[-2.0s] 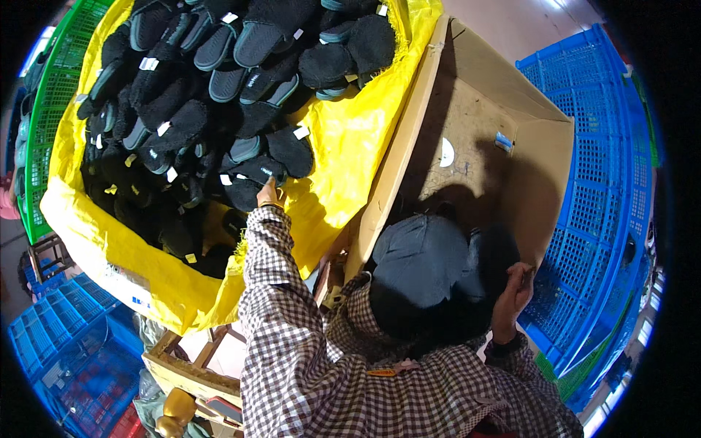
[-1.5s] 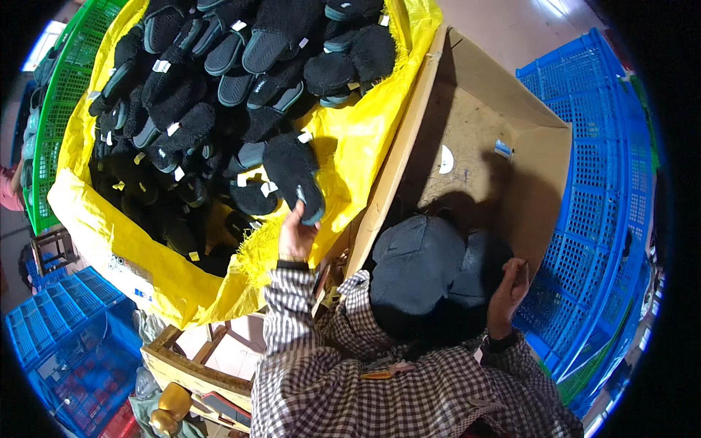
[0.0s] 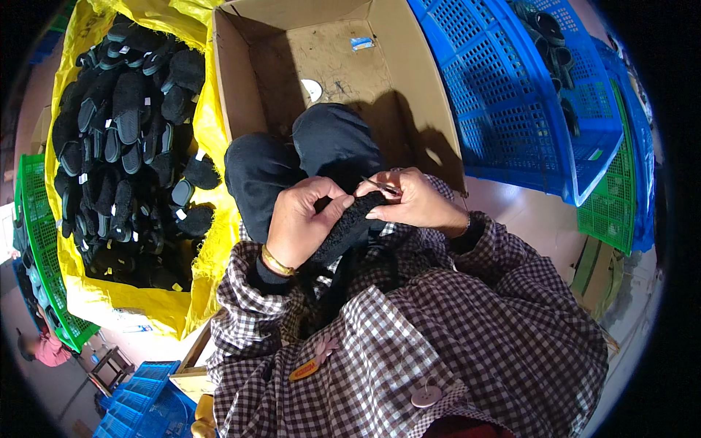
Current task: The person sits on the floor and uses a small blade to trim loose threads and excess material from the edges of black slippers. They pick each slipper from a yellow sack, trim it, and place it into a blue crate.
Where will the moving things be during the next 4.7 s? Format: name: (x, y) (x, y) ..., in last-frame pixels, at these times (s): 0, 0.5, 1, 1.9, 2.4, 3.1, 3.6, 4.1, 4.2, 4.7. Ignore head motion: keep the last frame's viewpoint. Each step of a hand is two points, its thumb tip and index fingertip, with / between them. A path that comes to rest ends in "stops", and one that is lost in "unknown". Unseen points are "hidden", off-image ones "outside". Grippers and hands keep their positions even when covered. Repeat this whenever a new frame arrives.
black fleece and green plaid slipper: (346, 228) (345, 226) (342, 224) (337, 168) (326, 191) (300, 185) (314, 185) (327, 173) (322, 176) (314, 174)
small red-handled thread snips: (381, 187) (380, 185) (383, 185) hidden hidden (299, 157) (331, 140) (354, 132) (349, 134) (333, 127)
left hand: (346, 202)/(340, 199) (347, 201)/(344, 190) (311, 180)/(316, 187) (306, 173)/(311, 162) (311, 178)/(312, 175) (307, 212)/(291, 204) (319, 227)/(298, 187) (334, 216)/(312, 196) (333, 218)/(305, 202) (324, 199)/(299, 196)
right hand: (369, 215)/(358, 193) (369, 219)/(362, 192) (370, 215)/(363, 188) (354, 187)/(369, 150) (336, 217)/(344, 183) (303, 200)/(291, 189) (318, 174)/(305, 159) (339, 166)/(338, 143) (338, 166)/(340, 141) (315, 159)/(315, 133)

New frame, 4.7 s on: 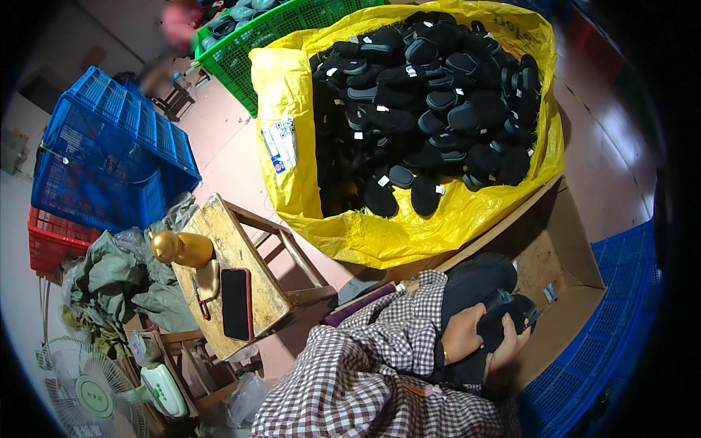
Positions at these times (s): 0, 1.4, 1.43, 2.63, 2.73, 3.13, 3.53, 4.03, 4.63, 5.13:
black fleece and green plaid slipper: (496, 320) (482, 312) (482, 310) (469, 358) (469, 354) (463, 354) (463, 353) (493, 326) (512, 312) (501, 323)
small red-handled thread snips: (529, 321) (489, 314) (488, 311) (487, 353) (487, 353) (477, 353) hidden hidden hidden hidden
left hand: (480, 334)/(481, 316) (478, 333)/(483, 315) (479, 333)/(484, 313) (442, 357)/(481, 341) (441, 356)/(480, 333) (442, 358)/(472, 339) (450, 344)/(474, 335) (483, 318)/(500, 310) (505, 297)/(515, 293) (499, 310)/(514, 300)
right hand: (508, 317)/(518, 308) (471, 327)/(487, 312) (471, 324)/(487, 307) (455, 375)/(486, 344) (456, 374)/(487, 347) (452, 370)/(481, 350) (458, 363)/(487, 347) (498, 327)/(514, 327) (514, 314)/(527, 314) (496, 327)/(509, 331)

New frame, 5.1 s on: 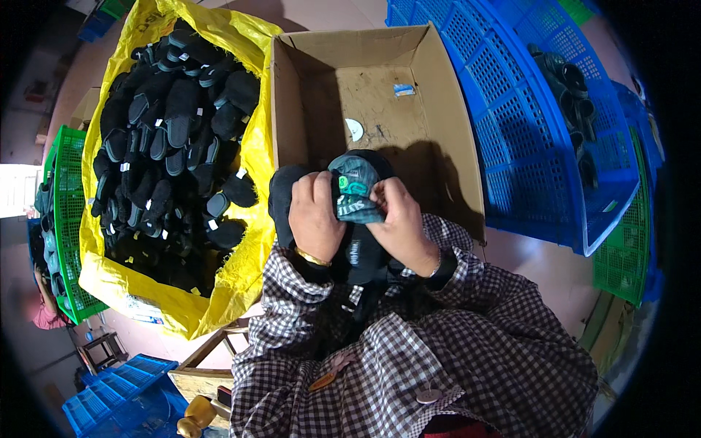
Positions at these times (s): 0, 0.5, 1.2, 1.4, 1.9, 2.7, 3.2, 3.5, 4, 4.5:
black fleece and green plaid slipper: (357, 203) (371, 231) (363, 237) (362, 235) (367, 238) (360, 234) (361, 231) (361, 217) (356, 208) (350, 196)
small red-handled thread snips: hidden hidden (390, 190) (391, 186) (394, 188) (392, 187) (417, 176) (437, 166) (427, 165) (423, 174)
left hand: (339, 200)/(333, 179) (349, 226)/(350, 206) (357, 270)/(367, 248) (384, 239)/(399, 217) (386, 239)/(396, 215) (380, 240)/(390, 214) (309, 267)/(298, 242) (311, 251)/(296, 221) (291, 240)/(297, 217) (355, 242)/(361, 249)
right hand: (359, 210)/(376, 194) (395, 193)/(400, 178) (396, 190)/(387, 203) (397, 191)/(389, 201) (386, 192)/(383, 204) (384, 192)/(385, 202) (411, 182)/(401, 200) (438, 170)/(418, 186) (425, 171)/(417, 183) (422, 178)/(415, 190)

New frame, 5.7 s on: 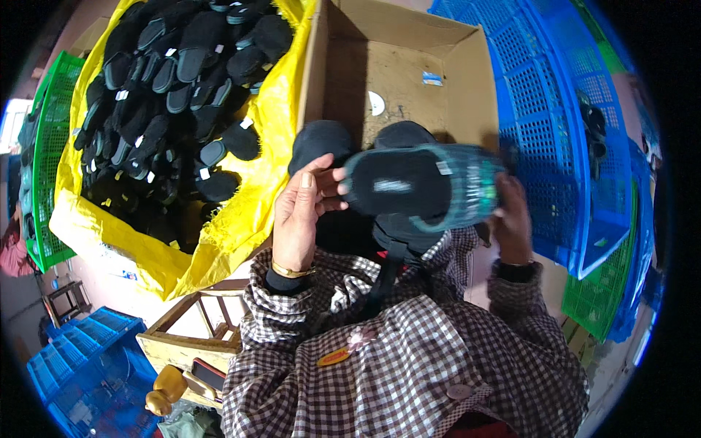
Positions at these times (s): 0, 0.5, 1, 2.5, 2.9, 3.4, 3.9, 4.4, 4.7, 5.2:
black fleece and green plaid slipper: (218, 185) (218, 185) (235, 200) (377, 196) (420, 229) (425, 242) (430, 237) (427, 237) (427, 235) (415, 229)
small red-handled thread snips: hidden hidden hidden (444, 151) (461, 216) (460, 233) (449, 216) (442, 214) (439, 210) (452, 208)
left hand: (306, 174)/(327, 159) (233, 191)/(239, 187) (234, 200)/(237, 217) (327, 163)/(340, 162) (411, 236)/(417, 204) (425, 217)/(416, 213) (428, 206)/(419, 202) (426, 206)/(415, 202) (426, 199)/(415, 197) (395, 155)/(397, 142)
right hand: (510, 178)/(501, 174) (542, 155)/(532, 151) (480, 172)/(472, 171) (423, 174)/(408, 154) (431, 244)/(426, 208) (437, 250)/(431, 219) (451, 226)/(464, 223) (444, 224)/(460, 221) (447, 213)/(464, 217) (434, 229)/(432, 213)

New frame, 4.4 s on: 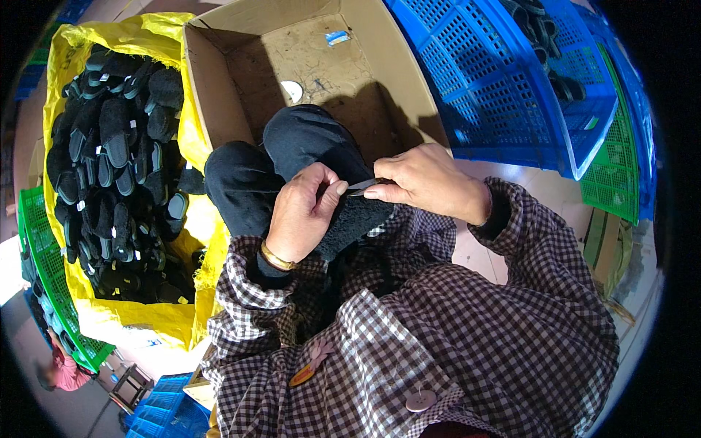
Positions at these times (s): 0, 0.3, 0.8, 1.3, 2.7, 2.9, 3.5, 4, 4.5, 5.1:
black fleece and green plaid slipper: (353, 220) (351, 219) (347, 212) (329, 178) (281, 218) (287, 214) (298, 208) (306, 212) (296, 218) (259, 228)
small red-handled thread snips: (367, 186) (361, 183) (384, 170) hidden (291, 168) (301, 156) (320, 157) (328, 167) (303, 176) (276, 186)
left hand: (344, 187)/(332, 188) (340, 181)/(328, 184) (269, 166)/(271, 150) (315, 187)/(311, 169) (300, 248)/(271, 223) (307, 260)/(273, 218) (317, 252)/(291, 222) (325, 252)/(300, 235) (315, 242)/(297, 238) (335, 264)/(321, 281)
right hand: (371, 197)/(394, 182) (370, 184)/(396, 176) (370, 201)/(368, 184) (364, 191)/(375, 141) (293, 213)/(280, 195) (288, 193)/(287, 168) (305, 195)/(298, 172) (319, 210)/(317, 170) (319, 240)/(308, 208) (273, 236)/(267, 200)

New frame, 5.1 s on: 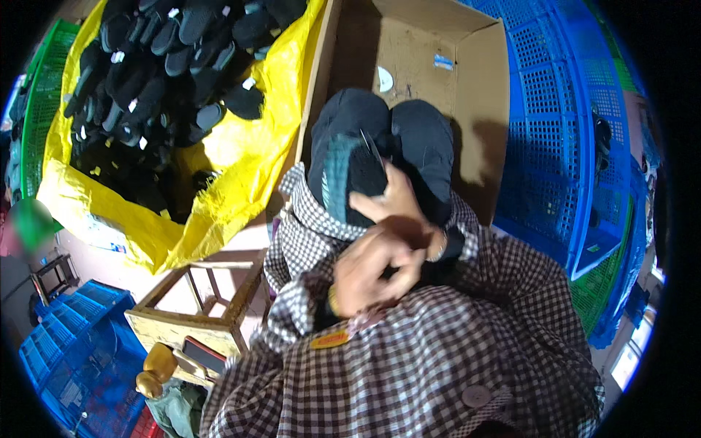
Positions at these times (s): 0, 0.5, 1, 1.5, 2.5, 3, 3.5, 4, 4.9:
black fleece and green plaid slipper: (353, 181) (372, 191) (364, 176) (380, 177) (411, 210) (412, 215) (415, 215) (414, 200) (414, 196)
small red-handled thread snips: (375, 152) (399, 187) (378, 158) hidden hidden hidden hidden hidden hidden
left hand: (416, 248)/(402, 258) (359, 217)/(337, 195) (386, 208)/(366, 200) (388, 225)/(365, 179) (378, 233)/(391, 195) (383, 222)/(398, 200) (383, 218)/(396, 199) (384, 206)/(388, 185) (390, 212)/(392, 184)
right hand: (348, 195)/(353, 159) (379, 211)/(400, 188) (365, 183)/(371, 161) (416, 172)/(414, 164) (415, 232)/(423, 186) (418, 229)/(433, 191) (420, 224)/(433, 189) (420, 208)/(428, 173) (425, 195)/(432, 165)

